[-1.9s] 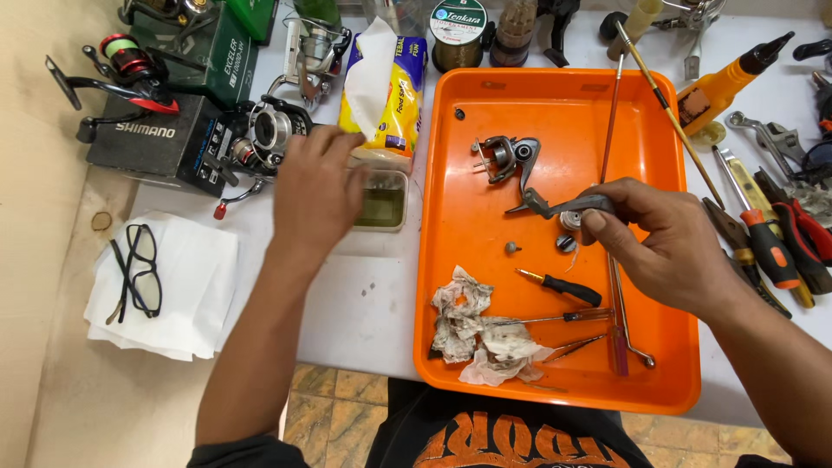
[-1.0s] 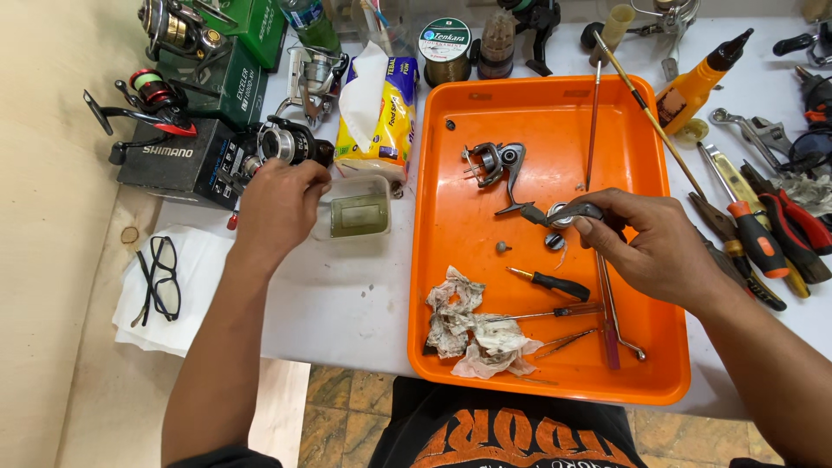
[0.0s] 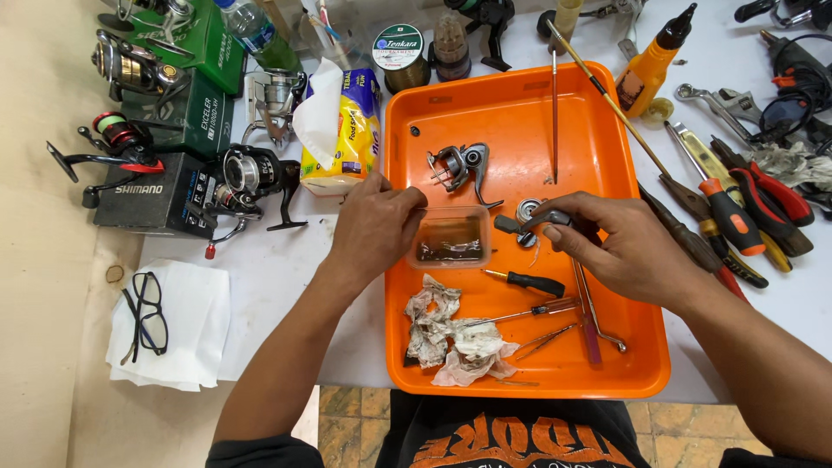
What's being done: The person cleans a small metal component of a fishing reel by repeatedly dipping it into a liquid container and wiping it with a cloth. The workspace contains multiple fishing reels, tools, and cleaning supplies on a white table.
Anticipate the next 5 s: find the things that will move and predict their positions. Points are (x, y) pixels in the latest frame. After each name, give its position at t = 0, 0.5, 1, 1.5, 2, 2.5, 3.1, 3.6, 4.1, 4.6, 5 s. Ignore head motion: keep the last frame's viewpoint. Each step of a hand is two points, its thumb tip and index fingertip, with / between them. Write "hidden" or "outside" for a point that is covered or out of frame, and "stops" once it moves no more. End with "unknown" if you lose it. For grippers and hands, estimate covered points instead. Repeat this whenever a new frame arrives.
small clear plastic container of liquid: (450, 238) (465, 240) (462, 240) (462, 237) (464, 231) (464, 227) stops
grey metal reel crank handle: (538, 220) (488, 241) (474, 247) (478, 249) (484, 249) (483, 243) (491, 237) (499, 232) (483, 250) (484, 260) (485, 250)
left hand: (423, 205)/(416, 205) (443, 219)/(440, 215) (447, 224)/(443, 219) (448, 224)/(443, 219) (454, 234)/(451, 212) (454, 234)/(454, 208) (462, 245)/(467, 227) (473, 255)/(469, 241) (461, 253)/(459, 238) (460, 241)/(457, 228) (464, 250)/(465, 239)
right hand: (548, 230)/(533, 214) (496, 242)/(492, 228) (488, 243)/(488, 232) (490, 249)/(488, 231) (490, 259)/(490, 235) (491, 251)/(477, 225) (495, 245)/(498, 227) (507, 238)/(507, 222) (498, 259)/(493, 245) (499, 287)/(517, 276) (499, 268)/(505, 257)

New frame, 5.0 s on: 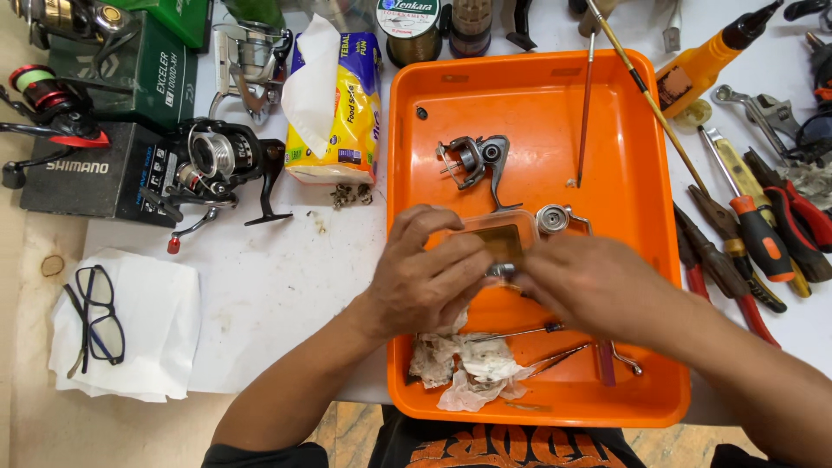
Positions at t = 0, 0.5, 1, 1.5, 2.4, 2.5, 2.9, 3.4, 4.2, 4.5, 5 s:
grey metal reel crank handle: (508, 270) (506, 278) (508, 287) (520, 291) (525, 286) (530, 261) (531, 284) (527, 275) (504, 273) (532, 269) (531, 280)
left hand: (494, 278)/(491, 261) (490, 270)/(482, 255) (475, 256)/(479, 250) (495, 268)/(485, 251) (495, 271)/(489, 257) (509, 291)/(501, 275) (497, 273)/(491, 263) (482, 259)/(483, 253) (478, 268)/(482, 257) (506, 277)/(501, 272) (506, 277)/(501, 269)
right hand: (518, 285)/(525, 273) (516, 300)/(517, 287) (510, 328)/(529, 302) (532, 314)/(525, 286) (536, 310)/(530, 277) (540, 263)/(536, 232) (538, 303)/(534, 270) (540, 291)/(542, 267) (513, 289)/(515, 275) (546, 275)/(542, 256) (533, 298)/(550, 273)

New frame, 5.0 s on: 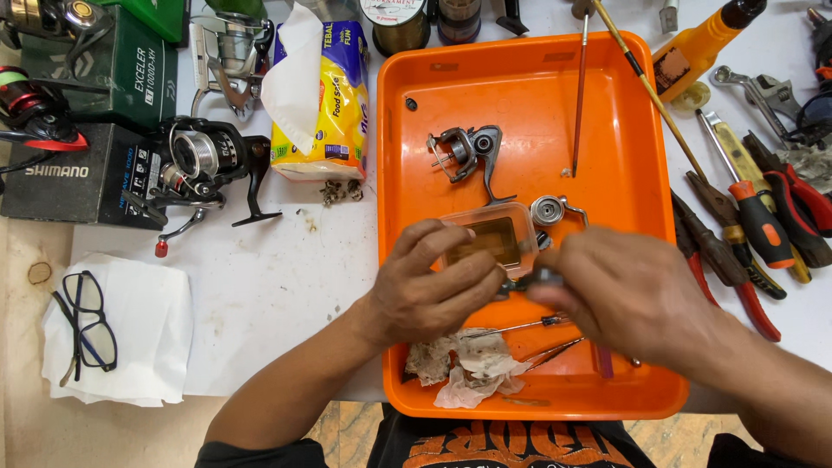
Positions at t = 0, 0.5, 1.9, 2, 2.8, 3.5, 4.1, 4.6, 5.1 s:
grey metal reel crank handle: (528, 279) (532, 262) (502, 262) (503, 280) (503, 267) (523, 279) (516, 253) (506, 304) (522, 281)
left hand: (502, 276)/(497, 269) (513, 293)/(502, 274) (490, 269)/(488, 252) (482, 257)/(479, 243) (490, 276)/(488, 261) (496, 276)/(486, 266) (478, 273)/(487, 271) (471, 259)/(483, 258) (499, 293)/(503, 292)
right hand: (530, 298)/(548, 272) (540, 272)/(539, 242) (513, 275)/(522, 265) (514, 315)/(529, 297) (512, 268)/(525, 255) (543, 294)/(542, 271) (534, 249)/(548, 237) (501, 332)/(541, 320) (530, 272)/(526, 249)

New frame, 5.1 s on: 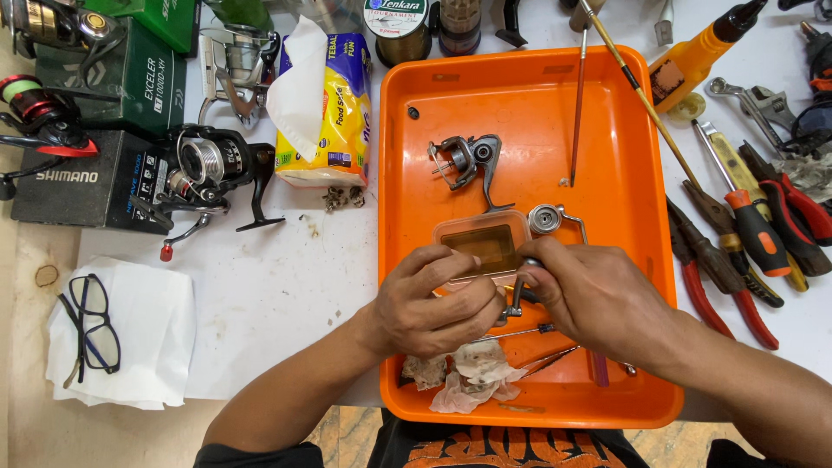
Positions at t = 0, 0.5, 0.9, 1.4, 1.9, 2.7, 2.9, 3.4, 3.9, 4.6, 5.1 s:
grey metal reel crank handle: (519, 286) (497, 301) (506, 275) (504, 280) (508, 266) (504, 282) (522, 254) (518, 212) (506, 223) (504, 237) (514, 260)
left hand: (495, 297)/(499, 297) (462, 269)/(472, 259) (494, 306)/(487, 287) (493, 302)/(492, 282) (492, 296)/(484, 278) (481, 266)/(477, 248) (506, 294)/(502, 276) (499, 254)/(498, 236) (484, 260)/(482, 244) (483, 273)/(499, 256) (477, 285)/(495, 277)
right hand: (527, 277)/(523, 254) (497, 343)/(526, 318) (519, 262)/(519, 253) (516, 256)/(511, 249) (523, 264)/(512, 237) (510, 311)/(522, 289) (529, 243)/(529, 222) (519, 215)/(531, 196) (516, 229)/(527, 211) (517, 275)/(509, 226) (543, 254)/(559, 253)

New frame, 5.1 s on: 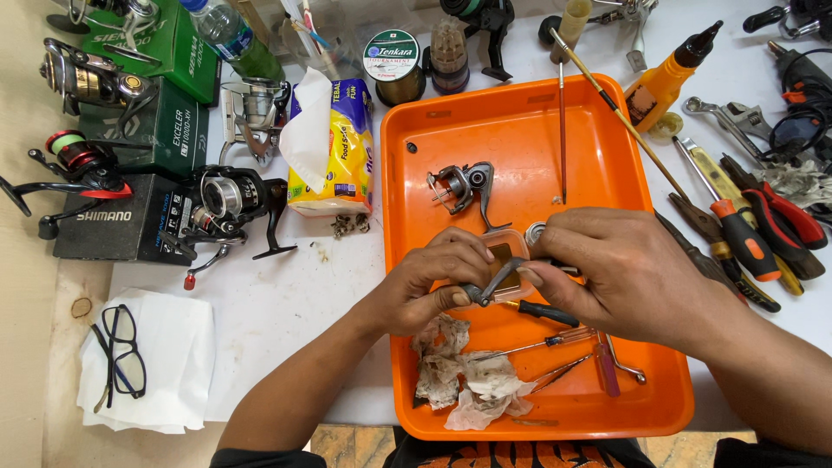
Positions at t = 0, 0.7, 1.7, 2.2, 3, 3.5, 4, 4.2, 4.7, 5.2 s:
grey metal reel crank handle: (504, 273) (504, 285) (511, 259) (500, 284) (496, 255) (489, 256) (488, 265) (499, 266) (502, 263) (478, 265)
left hand: (472, 298)/(490, 291) (464, 302)/(486, 301) (479, 296)/(485, 280) (480, 276)/(462, 263) (480, 284)/(471, 274) (467, 265)/(452, 255) (459, 260)/(460, 256) (467, 281)/(473, 266) (472, 279)/(478, 269) (458, 252)/(447, 248)
right hand: (529, 266)/(545, 265) (531, 286)/(545, 282) (541, 260)/(542, 243) (517, 314)/(520, 290) (515, 251)/(490, 229) (507, 271)/(500, 245) (495, 281)/(476, 242) (511, 279)/(508, 258) (505, 275)/(507, 258) (490, 279)/(481, 258)

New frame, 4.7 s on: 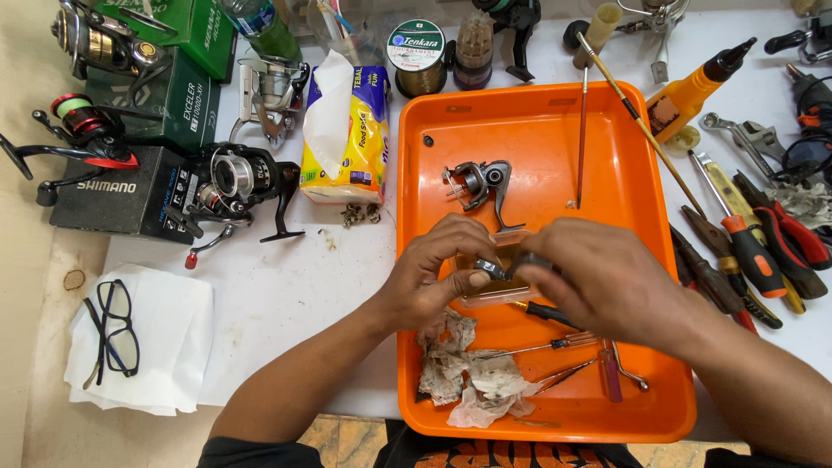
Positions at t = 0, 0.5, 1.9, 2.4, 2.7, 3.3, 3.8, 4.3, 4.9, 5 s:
grey metal reel crank handle: (520, 263) (496, 262) (516, 265) (492, 251) (534, 254) (506, 283) (509, 284) (509, 283) (518, 274) (519, 274)
left hand: (490, 276)/(495, 267) (477, 249)/(465, 244) (494, 268)/(496, 247) (479, 250)/(476, 243) (485, 249)/(479, 211) (478, 243)/(480, 239) (484, 246)/(484, 241) (482, 245)/(480, 241) (501, 283)/(493, 255) (501, 283)/(496, 266)
right hand: (523, 275)/(524, 258) (508, 278)/(500, 256) (520, 284)/(520, 251) (510, 290)/(501, 262) (541, 272)/(543, 254) (516, 294)/(523, 269) (544, 277)/(542, 263) (535, 281)/(546, 274) (529, 284)/(544, 266) (528, 285)/(542, 266)

